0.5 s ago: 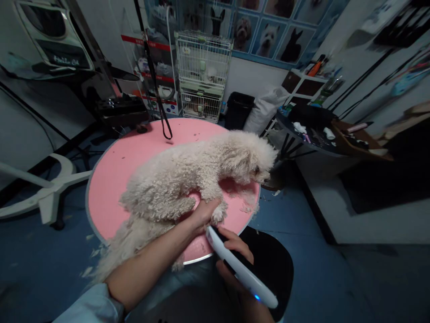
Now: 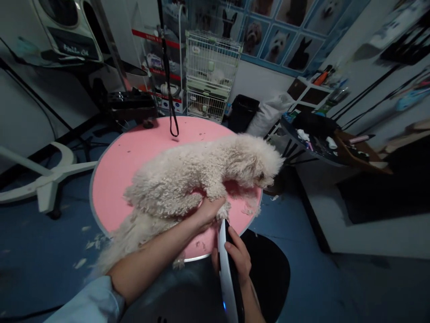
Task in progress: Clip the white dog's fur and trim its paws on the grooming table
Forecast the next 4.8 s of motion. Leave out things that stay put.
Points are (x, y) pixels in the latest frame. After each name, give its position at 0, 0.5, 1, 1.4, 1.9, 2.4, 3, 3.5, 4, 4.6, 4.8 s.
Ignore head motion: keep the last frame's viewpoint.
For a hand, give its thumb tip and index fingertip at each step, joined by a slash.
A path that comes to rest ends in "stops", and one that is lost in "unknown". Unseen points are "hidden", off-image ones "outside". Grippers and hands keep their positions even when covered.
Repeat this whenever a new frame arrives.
white electric pet clipper: (227, 271) (232, 272) (254, 257) (238, 264) (240, 256) (273, 211) (215, 221) (204, 252) (239, 241) (236, 238) (239, 240)
left hand: (226, 200)/(222, 200) (226, 200)/(222, 196) (226, 200)/(223, 197) (227, 200)/(223, 197) (228, 199)/(224, 197) (210, 212)/(206, 207) (182, 199)/(181, 209) (190, 207)/(191, 206) (199, 202)/(201, 202) (199, 205)/(201, 205) (200, 205)/(201, 206)
right hand: (218, 249)/(227, 246) (220, 248)/(234, 241) (234, 245)/(243, 234) (222, 248)/(232, 238) (224, 247)/(233, 234) (262, 205)/(257, 204) (216, 213)/(202, 210) (192, 258)/(195, 248) (218, 234)/(230, 225) (216, 231)/(228, 222) (216, 230)/(227, 221)

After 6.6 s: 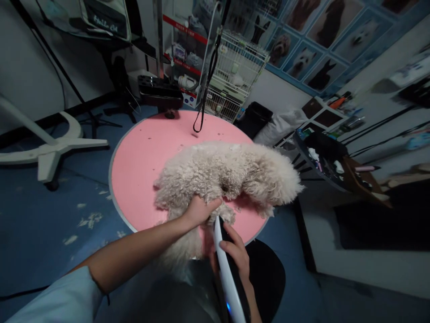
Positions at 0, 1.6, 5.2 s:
left hand: (220, 198)/(220, 197) (226, 192)/(228, 192) (219, 206)/(220, 204)

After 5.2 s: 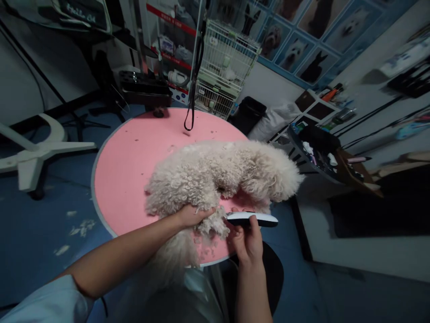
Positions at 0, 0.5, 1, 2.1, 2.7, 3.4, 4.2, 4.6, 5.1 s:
white electric pet clipper: (252, 219) hidden hidden (258, 230) (233, 278) (231, 274) (229, 271) (231, 272) (234, 277)
left hand: (214, 209)/(215, 206) (215, 209)/(216, 208) (216, 209)/(215, 208) (218, 208)/(217, 202) (219, 198)/(220, 194) (222, 192)/(223, 194) (223, 195)/(225, 196) (223, 197)/(224, 197) (222, 198)/(222, 198)

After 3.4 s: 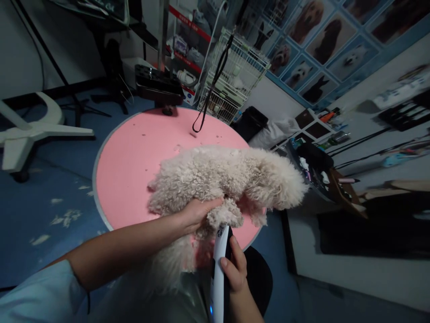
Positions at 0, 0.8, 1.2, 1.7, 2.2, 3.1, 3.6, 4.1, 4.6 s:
white electric pet clipper: (228, 281) (225, 278) (227, 279) (231, 285) (241, 260) (254, 247) (280, 253) (275, 260) (269, 285)

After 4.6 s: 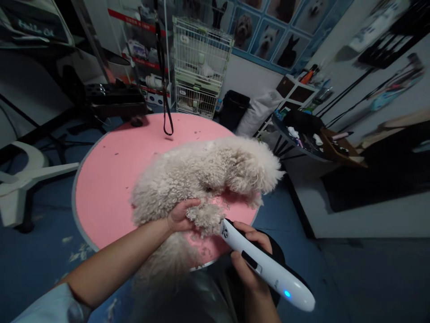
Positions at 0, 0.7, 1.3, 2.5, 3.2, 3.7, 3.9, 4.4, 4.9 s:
white electric pet clipper: (264, 264) (251, 231) (269, 242) (254, 242) (261, 225) (254, 252) (237, 272) (225, 257) (260, 209)
left hand: (202, 203)/(204, 206) (203, 207)/(205, 208) (203, 210)/(203, 212) (202, 213)/(203, 215) stops
right hand: (238, 253)/(248, 240) (225, 238)/(228, 221) (247, 237)/(253, 226) (227, 240)/(236, 228) (247, 221)/(250, 215) (229, 241)/(243, 231) (216, 248)/(234, 237) (215, 239)/(232, 232) (245, 207)/(248, 204)

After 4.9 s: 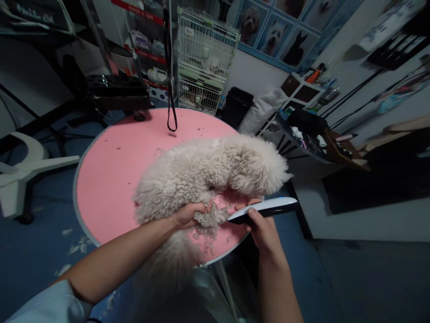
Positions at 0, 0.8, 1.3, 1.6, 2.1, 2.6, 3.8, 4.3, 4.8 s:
white electric pet clipper: (263, 209) (238, 253) (273, 232) (265, 230) (259, 212) (270, 208) (254, 221) (251, 210) (251, 236)
left hand: (206, 212)/(206, 211) (209, 213)/(207, 212) (208, 214)/(207, 214) (208, 215)/(207, 215) (207, 216)/(206, 216) (207, 216)/(206, 215) (209, 216)/(213, 217) (207, 217)/(207, 216) (207, 216)/(212, 217)
right hand: (249, 207)/(251, 204) (218, 233)/(235, 225) (248, 229)/(255, 216) (243, 232)/(247, 216) (242, 226)/(242, 207) (251, 210)/(255, 203) (230, 216)/(239, 211) (243, 206)/(240, 207) (227, 223)/(238, 216)

